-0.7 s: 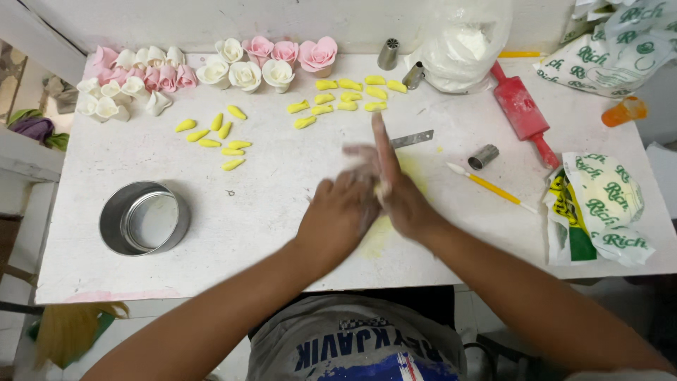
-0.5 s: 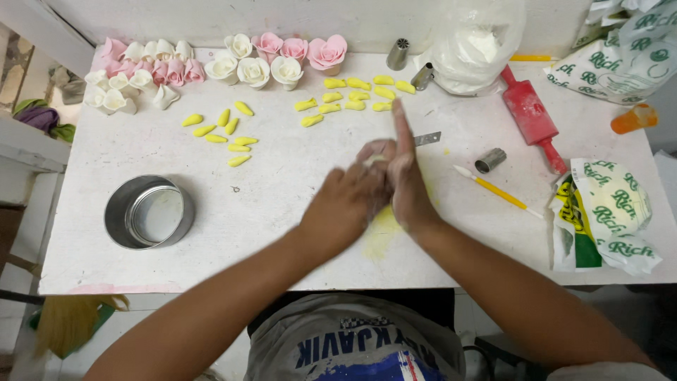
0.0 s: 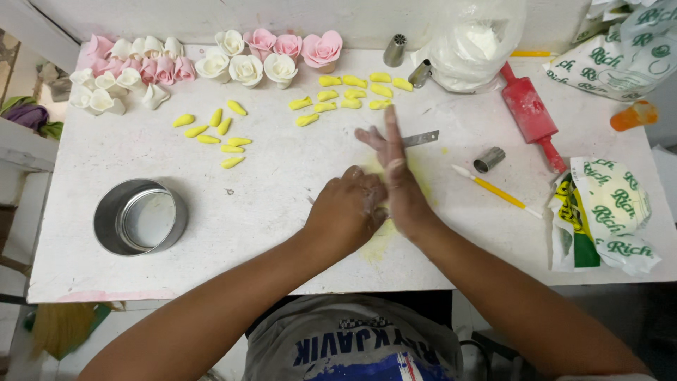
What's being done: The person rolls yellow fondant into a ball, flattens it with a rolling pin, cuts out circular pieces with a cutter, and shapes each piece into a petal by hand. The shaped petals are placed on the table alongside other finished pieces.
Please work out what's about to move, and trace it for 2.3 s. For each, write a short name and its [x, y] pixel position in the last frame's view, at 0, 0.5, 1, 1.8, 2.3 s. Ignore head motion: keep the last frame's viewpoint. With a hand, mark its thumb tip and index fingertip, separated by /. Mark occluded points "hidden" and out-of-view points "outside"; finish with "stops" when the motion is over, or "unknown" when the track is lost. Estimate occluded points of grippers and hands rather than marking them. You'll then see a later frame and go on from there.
left hand: [383, 215]/[384, 200] [372, 189]/[367, 186] [387, 204]/[386, 192] [385, 212]/[388, 192] [374, 223]/[371, 219]
right hand: [402, 162]/[389, 107] [400, 148]/[390, 96] [402, 155]/[386, 95] [466, 139]/[434, 107] [377, 208]/[367, 130]

